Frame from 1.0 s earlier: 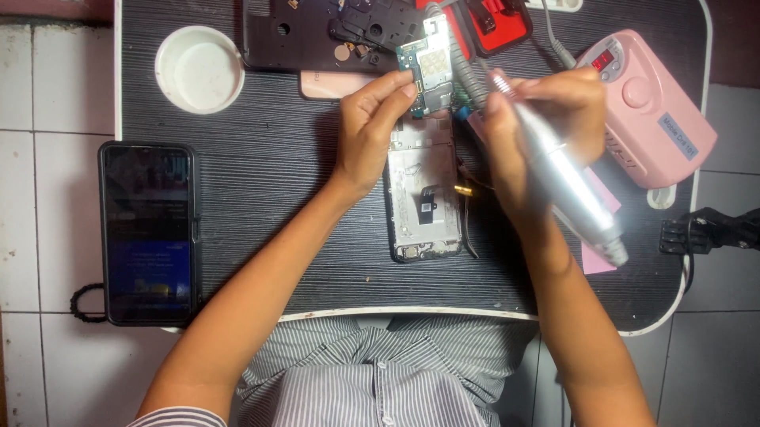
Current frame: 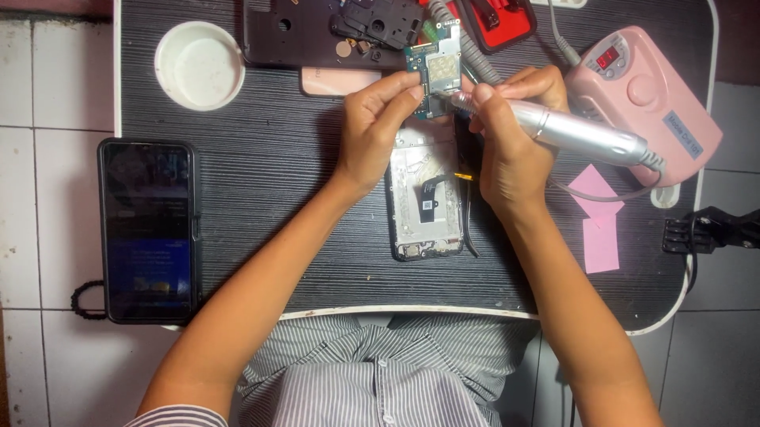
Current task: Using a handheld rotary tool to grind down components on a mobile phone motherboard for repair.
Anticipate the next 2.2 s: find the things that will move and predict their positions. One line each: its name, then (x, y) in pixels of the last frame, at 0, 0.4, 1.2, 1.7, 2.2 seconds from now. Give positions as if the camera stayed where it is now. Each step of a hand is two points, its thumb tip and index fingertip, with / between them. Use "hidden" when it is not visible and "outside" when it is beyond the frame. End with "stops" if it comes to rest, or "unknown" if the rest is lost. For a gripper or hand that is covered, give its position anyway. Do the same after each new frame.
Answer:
right hand: (482, 88)/(507, 101) (480, 86)/(505, 99) (488, 87)/(513, 102) (469, 89)/(494, 104) (465, 92)/(489, 106)

